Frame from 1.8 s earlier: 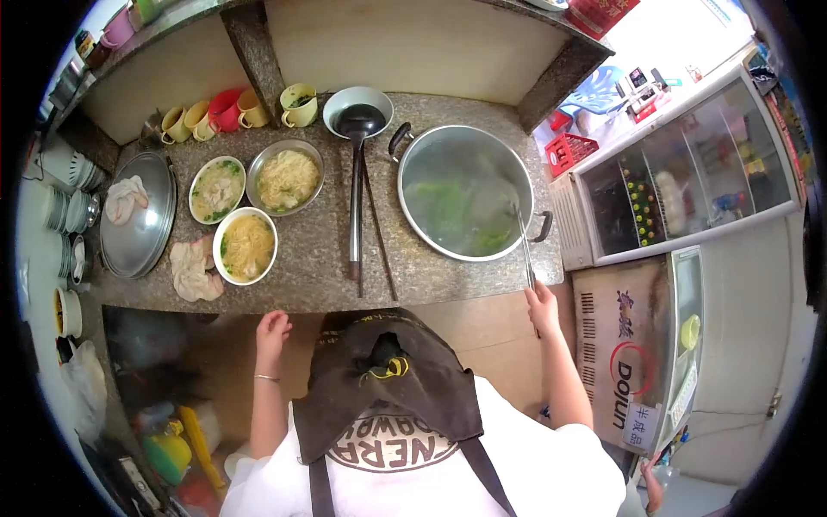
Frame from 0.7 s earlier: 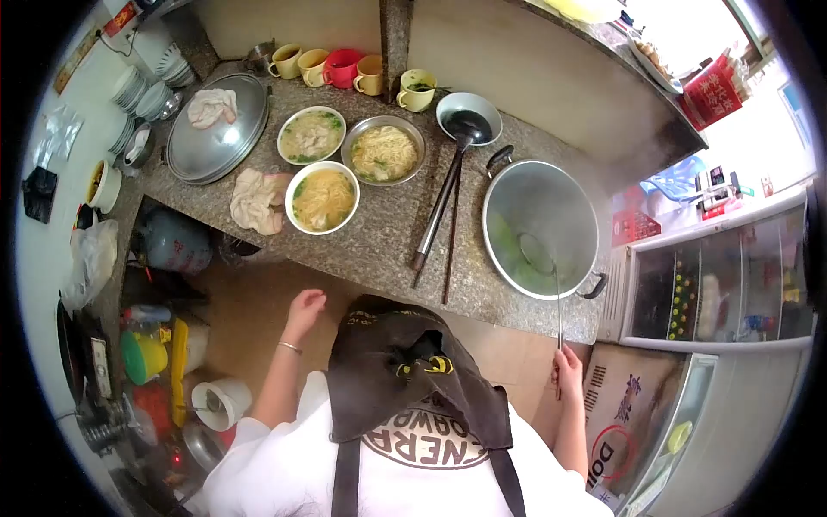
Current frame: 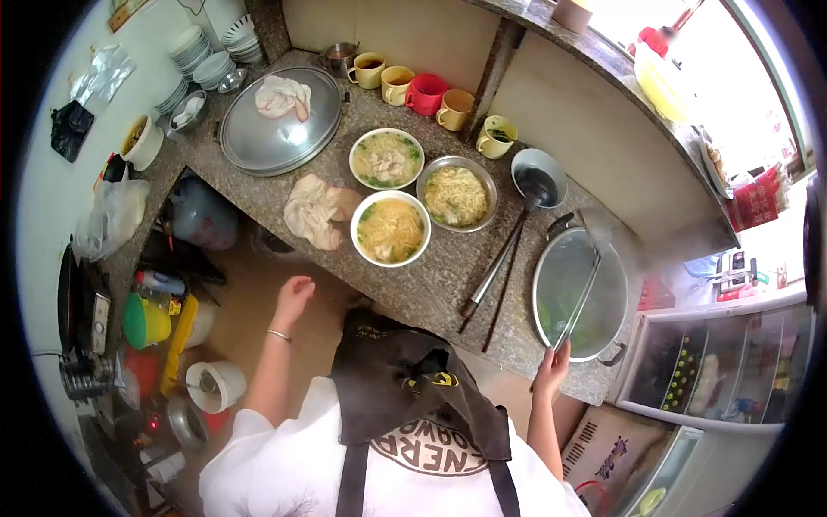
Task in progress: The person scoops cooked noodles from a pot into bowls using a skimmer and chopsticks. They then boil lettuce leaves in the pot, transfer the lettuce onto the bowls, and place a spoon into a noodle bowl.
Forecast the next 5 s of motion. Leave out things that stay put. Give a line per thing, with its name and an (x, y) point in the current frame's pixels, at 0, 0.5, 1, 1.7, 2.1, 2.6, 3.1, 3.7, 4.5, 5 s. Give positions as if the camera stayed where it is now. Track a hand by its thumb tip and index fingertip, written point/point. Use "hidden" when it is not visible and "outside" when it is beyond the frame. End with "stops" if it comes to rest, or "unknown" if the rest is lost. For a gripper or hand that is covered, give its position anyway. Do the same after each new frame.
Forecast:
mesh skimmer with wooden handle: (587, 287) (526, 228) (522, 236) (523, 229) (523, 229) hidden hidden (526, 221) (574, 315) (572, 330)
large steel pot lid: (280, 120) (280, 120) (283, 118) (284, 126) (281, 106) (555, 258) (596, 288) (383, 202) (335, 189) (318, 194)
white cloth with red trim: (283, 97) (283, 97) (288, 93) (285, 98) (278, 78) (593, 250) (622, 287) (402, 184) (337, 169) (317, 174)
left hand: (313, 285)/(310, 280) (252, 166)/(250, 160) (286, 102)/(277, 83) (274, 91)/(268, 82) (267, 73)/(262, 64) (592, 240)/(599, 223) (632, 281)/(643, 258) (386, 183)/(385, 141) (319, 162)/(315, 131) (300, 169)/(295, 140)
right hand: (550, 349)/(565, 338) (500, 273)/(516, 266) (483, 328)/(496, 322) (484, 326)/(499, 321) (503, 329)/(517, 324) (548, 380)/(556, 375) (556, 411)/(560, 406) (497, 276)/(520, 262) (567, 321)/(565, 323) (570, 343)/(565, 346)

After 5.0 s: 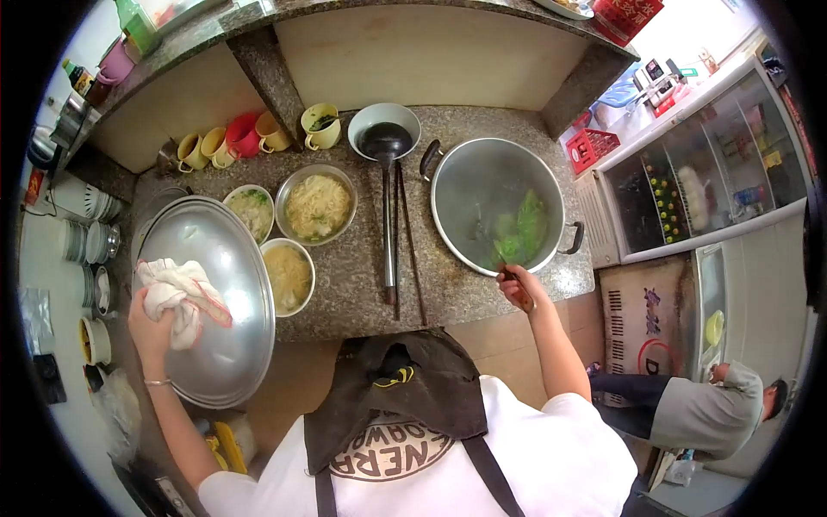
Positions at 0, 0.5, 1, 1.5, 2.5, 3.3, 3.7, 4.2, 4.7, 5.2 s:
mesh skimmer with wooden handle: (501, 252) (524, 228) (428, 197) (337, 226) (524, 208) (568, 252) (572, 243) (560, 235) (558, 227) (552, 230)
large steel pot lid: (204, 301) (217, 293) (203, 307) (187, 330) (212, 302) (270, 277) (279, 271) (270, 280) (263, 291) (261, 295)
white cloth with red trim: (181, 297) (193, 287) (184, 301) (175, 322) (193, 299) (244, 276) (253, 269) (246, 278) (242, 289) (240, 292)
left hand: (166, 306)/(149, 289) (175, 296)/(160, 276) (170, 312)/(152, 293) (165, 336)/(146, 317) (178, 311)/(162, 287) (223, 285)/(206, 261) (233, 278)/(217, 249) (224, 288)/(207, 261) (221, 298)/(203, 272) unknown
right hand: (508, 265)/(504, 273) (552, 258)/(543, 260) (466, 280)/(460, 257) (399, 290)/(387, 255) (526, 279)/(533, 256) (577, 299)/(577, 285) (589, 294)/(586, 280) (568, 275)/(568, 263) (570, 279)/(566, 271) (565, 277)/(560, 267)

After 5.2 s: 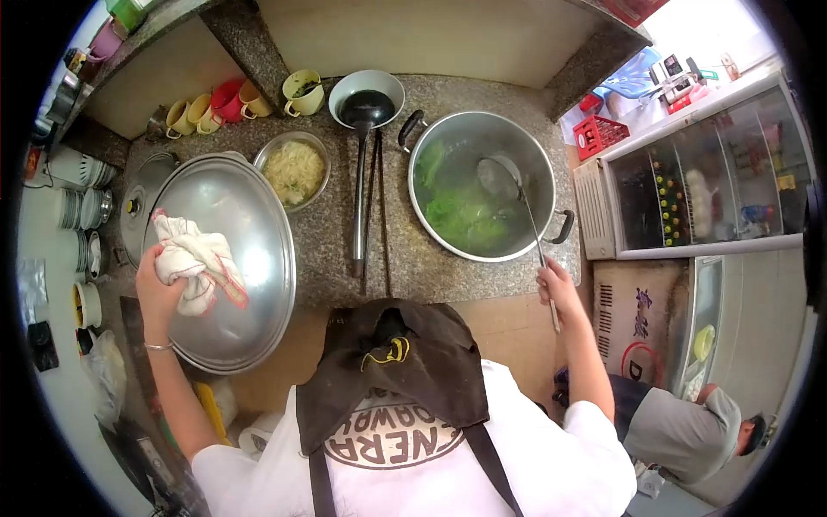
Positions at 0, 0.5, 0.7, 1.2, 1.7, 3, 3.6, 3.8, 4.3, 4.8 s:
mesh skimmer with wooden handle: (531, 217) (540, 233) (516, 253) (517, 221) (489, 224) (471, 227) (512, 219) (513, 223) (511, 226) (496, 229)
large steel pot lid: (219, 263) (217, 267) (217, 268) (219, 272) (217, 278) (221, 263) (217, 259) (215, 257) (204, 267) (189, 284)
white cloth with red trim: (199, 261) (198, 264) (198, 267) (198, 269) (196, 276) (200, 259) (198, 255) (195, 254) (185, 264) (171, 281)
bunch of green lettuce leaves: (459, 213) (459, 213) (459, 213) (459, 213) (459, 213) (447, 190) (478, 161) (482, 162) (485, 165) (473, 169)
right hand: (541, 270)/(537, 259) (541, 271)/(540, 269) (525, 285)/(522, 288) (520, 246)/(515, 251) (516, 243)/(496, 242) (485, 254)/(477, 257) (546, 268)/(520, 253) (549, 271)/(523, 253) (545, 274)/(518, 256) (537, 274)/(510, 256)

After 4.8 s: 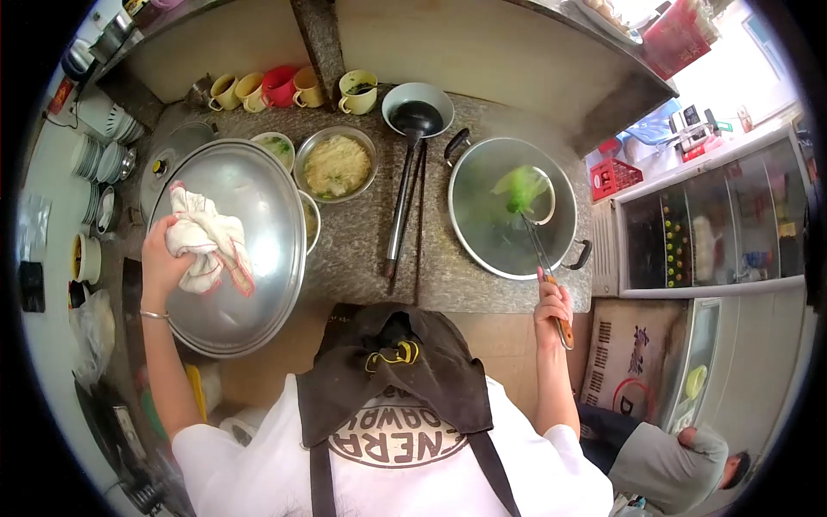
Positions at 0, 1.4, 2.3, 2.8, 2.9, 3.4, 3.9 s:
mesh skimmer with wooden handle: (535, 243) (273, 191) (262, 169) (326, 171) (374, 173) (427, 168) (411, 157)
large steel pot lid: (227, 248) (173, 313) (170, 314) (176, 298) (178, 290) (208, 261) (193, 275)
white cloth with red trim: (208, 242) (163, 307) (162, 307) (166, 291) (169, 285) (188, 265) (178, 278)
bunch of green lettuce leaves: (519, 189) (254, 153) (267, 161) stops
left hand: (188, 249)/(176, 221) (158, 319)/(141, 299) (159, 317)/(142, 298) (161, 304)/(145, 282) (162, 297)/(146, 274) (174, 274)/(163, 244) (172, 291)/(155, 273)
right hand: (564, 288)/(543, 269) (298, 221)/(298, 226) (298, 226)/(304, 193) (362, 241)/(355, 231) (401, 245)/(393, 234) (426, 220)/(448, 197) (380, 186)/(383, 176)

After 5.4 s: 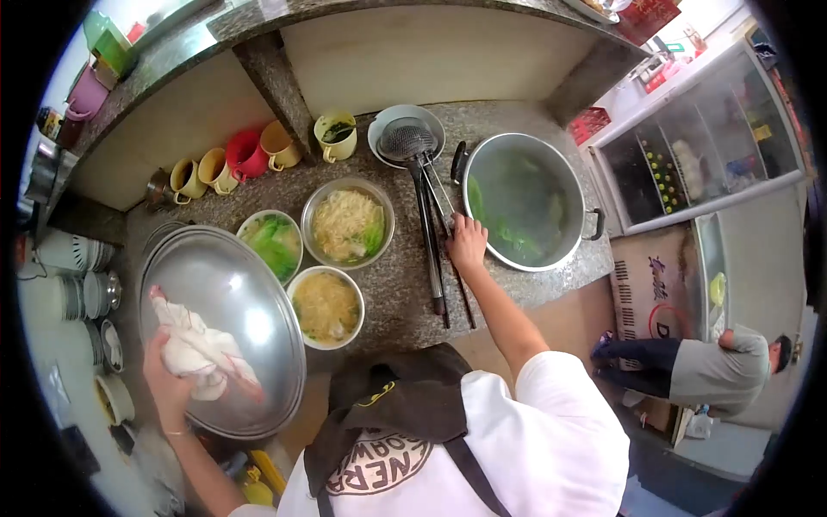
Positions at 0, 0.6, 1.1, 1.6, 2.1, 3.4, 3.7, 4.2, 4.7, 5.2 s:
mesh skimmer with wooden handle: (433, 187) (541, 187) (522, 204) (576, 268) (554, 280) (551, 269) (565, 259) (532, 268) (581, 256) (555, 251)
large steel pot lid: (222, 331) (204, 386) (209, 382) (198, 351) (207, 332) (211, 344) (211, 345) (211, 347) (211, 342) (204, 350)
white cloth with red trim: (203, 349) (182, 410) (186, 402) (173, 366) (180, 346) (188, 361) (190, 361) (189, 361) (189, 353) (181, 363)
left hand: (190, 370)/(165, 338) (178, 428)/(149, 413) (178, 420)/(150, 402) (167, 381)/(141, 360) (168, 367)/(147, 338) (177, 378)/(154, 353) (178, 378)/(154, 351) (176, 379)/(154, 352) (177, 371)/(155, 346) (168, 379)/(148, 356)
right hand: (456, 238)/(457, 218) (534, 240)/(538, 228) (516, 247)/(514, 238) (563, 292)/(563, 290) (552, 302)/(548, 304) (551, 284)/(543, 288) (551, 288)/(547, 295) (542, 287)/(530, 287) (590, 291)/(573, 281) (565, 284)/(551, 279)

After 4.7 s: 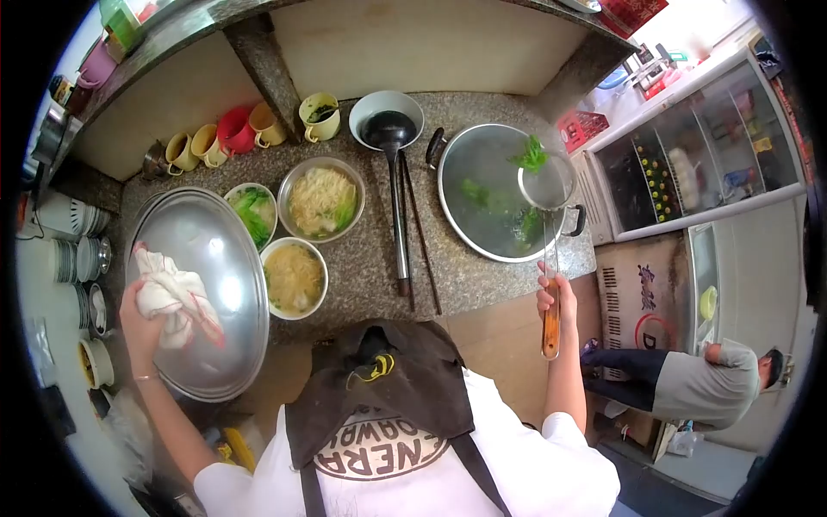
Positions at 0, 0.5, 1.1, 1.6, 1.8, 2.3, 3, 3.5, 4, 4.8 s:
mesh skimmer with wooden handle: (550, 239) (525, 233) (285, 205) (390, 159) (403, 184) (401, 189) stops
large steel pot lid: (196, 295) (189, 303) (185, 333) (184, 316) (191, 297) (423, 213) (509, 197) stops
white cloth with red trim: (174, 297) (166, 308) (163, 335) (163, 317) (165, 299) (451, 197) (532, 191) stops
left hand: (161, 309)/(145, 284) (152, 318)/(137, 296) (151, 348)/(133, 330) (151, 326)/(132, 304) (153, 308)/(133, 280) (466, 209)/(477, 161) (540, 188)/(548, 169) (499, 199)/(502, 159) (201, 288)/(201, 288) (158, 391)/(159, 390)
right hand: (558, 275)/(542, 264) (534, 266)/(521, 261) (318, 234)/(320, 213) (398, 224)/(410, 202) (408, 211)/(422, 190) (483, 335)/(480, 329) (488, 281)/(497, 277) (480, 284)/(491, 278) (455, 320)/(468, 308) (218, 321)/(215, 313)

